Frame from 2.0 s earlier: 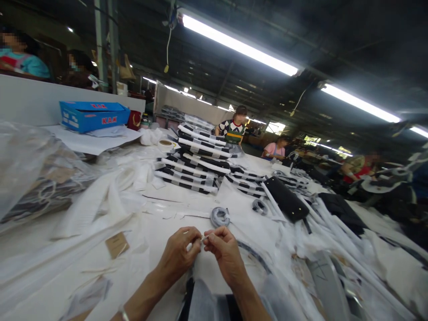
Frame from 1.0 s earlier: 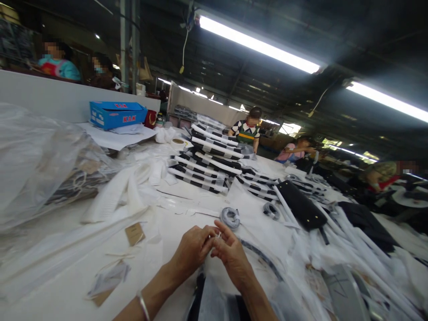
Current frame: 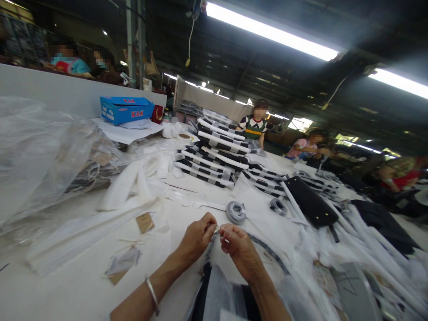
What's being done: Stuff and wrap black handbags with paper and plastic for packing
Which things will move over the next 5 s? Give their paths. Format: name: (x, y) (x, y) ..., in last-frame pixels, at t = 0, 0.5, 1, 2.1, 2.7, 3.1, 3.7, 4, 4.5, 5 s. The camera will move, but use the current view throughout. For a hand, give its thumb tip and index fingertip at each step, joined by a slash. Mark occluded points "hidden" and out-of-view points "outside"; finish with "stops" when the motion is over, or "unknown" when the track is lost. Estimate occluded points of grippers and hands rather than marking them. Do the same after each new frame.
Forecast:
brown hang tag with string: hidden (219, 245) (232, 241) hidden hidden hidden (226, 246) (219, 243) (224, 251) (221, 241)
left hand: (215, 226)/(214, 231) (214, 225)/(212, 229) (211, 218)/(211, 222) (214, 255)/(214, 250) (203, 252)/(200, 254) (205, 262)/(203, 257) (211, 248)/(206, 246) (210, 244)/(206, 245) (213, 248)/(205, 248) (215, 253)/(212, 245)
right hand: (225, 231)/(223, 236) (216, 240)/(217, 246) (256, 220)/(255, 228) (219, 255)/(213, 258) (219, 260)/(213, 251) (225, 269)/(221, 267) (226, 252)/(228, 250) (222, 244)/(221, 242) (226, 240)/(225, 251) (225, 238)/(222, 242)

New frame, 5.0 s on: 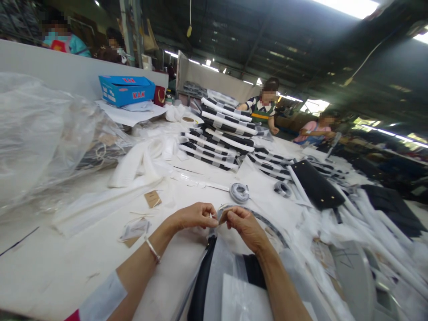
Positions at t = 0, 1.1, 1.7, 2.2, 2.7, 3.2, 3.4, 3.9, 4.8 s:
brown hang tag with string: (223, 217) (217, 214) (218, 220) (221, 220) (219, 217) (219, 215) (215, 220) (211, 223) (210, 228)
left hand: (217, 226)/(214, 220) (215, 221)/(213, 220) (214, 222)/(209, 221) (217, 221)/(209, 217) (218, 220)/(211, 216) (213, 217)/(212, 210) (213, 216)/(211, 208) (211, 211)/(213, 202) (208, 220)/(209, 210)
right hand: (227, 214)/(224, 217) (219, 232)/(217, 212) (222, 230)/(222, 227) (223, 225)/(217, 220) (216, 231)/(214, 222) (222, 212)/(216, 214) (218, 216)/(217, 218) (211, 219)/(215, 217) (210, 220)/(213, 221)

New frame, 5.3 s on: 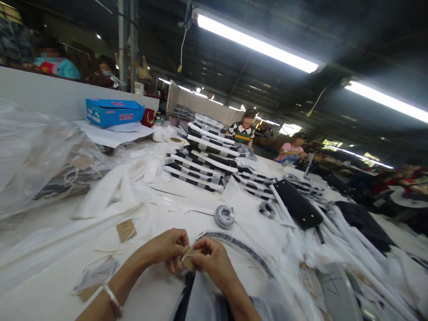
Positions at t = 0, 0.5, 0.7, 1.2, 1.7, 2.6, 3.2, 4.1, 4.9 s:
brown hang tag with string: (189, 259) (190, 262) (191, 263) (195, 254) (185, 257) (202, 240) (185, 247) stops
tag in clear plastic sleeve: (96, 278) (96, 278) (96, 278) (96, 278) (96, 278) (96, 278) (96, 278) (137, 225) (178, 213)
brown cardboard tag: (126, 230) (126, 230) (126, 230) (126, 230) (126, 230) (126, 230) (126, 230) (128, 247) (162, 230)
left hand: (187, 256)/(187, 248) (186, 259)/(188, 248) (188, 260)/(185, 256) (195, 252)/(183, 256) (189, 250)/(176, 249) (194, 229)/(200, 240) (179, 221)/(178, 222) (150, 200)/(142, 210) (183, 204)/(182, 205)
right hand: (193, 259)/(194, 252) (194, 259)/(195, 250) (193, 257)/(194, 249) (186, 261)/(190, 253) (195, 257)/(193, 256) (200, 244)/(199, 240) (216, 233)/(222, 225) (219, 234)/(218, 231) (213, 236)/(212, 235)

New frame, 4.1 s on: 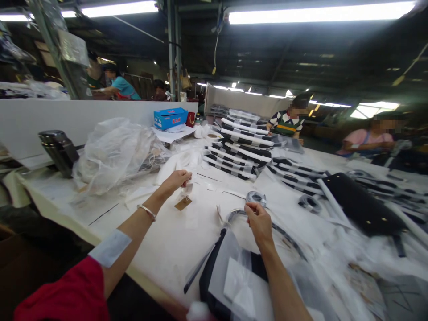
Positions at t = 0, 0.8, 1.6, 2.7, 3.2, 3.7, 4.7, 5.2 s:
coiled plastic-wrapped strap: (255, 200) (255, 200) (255, 200) (253, 229) (249, 224) stops
tag in clear plastic sleeve: (187, 188) (213, 188) (216, 188) hidden hidden (217, 187) stops
brown cardboard tag: (183, 203) (202, 199) hidden hidden (203, 200) stops
left hand: (194, 174)/(189, 181) (217, 182)/(217, 183) (213, 187)/(213, 187) (217, 189)/(218, 190) (228, 196)/(230, 193) (243, 213)/(244, 210) stops
right hand: (246, 206)/(246, 206) (241, 207)/(241, 208) (251, 198)/(252, 199) (252, 222)/(248, 218) (248, 217)/(247, 211) (248, 215)/(249, 211) (393, 319)/(387, 319) (352, 292)/(366, 296)

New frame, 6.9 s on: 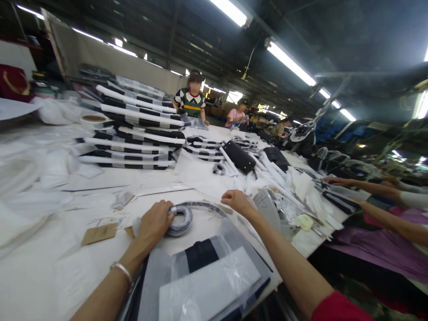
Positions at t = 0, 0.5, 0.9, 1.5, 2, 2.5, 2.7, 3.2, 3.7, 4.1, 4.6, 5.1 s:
strip of clear tape: (226, 210) (216, 209) (217, 209) (215, 206) (213, 201) (215, 198) (223, 191) (222, 200) (237, 202) (238, 185) (176, 216) (181, 220)
right hand: (223, 202)/(222, 201) (221, 207)/(216, 207) (220, 208)/(216, 207) (220, 209)/(218, 208) (219, 207)/(219, 208) (223, 205)/(222, 204) (229, 197)/(227, 195) (231, 201)/(229, 203) (234, 202)/(232, 203) (232, 188)/(235, 188) (181, 220)/(187, 218) (181, 212)/(179, 218)

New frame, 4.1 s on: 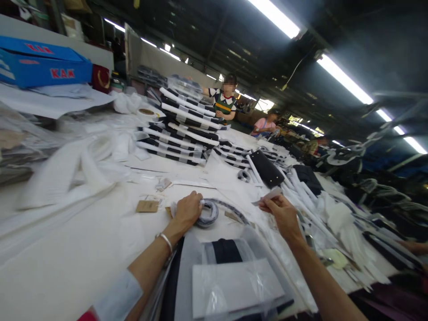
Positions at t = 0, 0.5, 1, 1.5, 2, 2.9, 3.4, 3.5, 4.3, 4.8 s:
strip of clear tape: (269, 196) (208, 209) (211, 214) (202, 203) (202, 204) (201, 202) (201, 201) (200, 201) (200, 201) hidden
right hand: (262, 197)/(264, 199) (212, 214)/(216, 214) (212, 207)/(209, 212) (203, 204)/(203, 208) (206, 206)/(209, 205) (205, 204)/(205, 200) (204, 198)/(203, 197) (204, 198)/(202, 198) (201, 206)/(202, 202) (206, 203)/(201, 205)

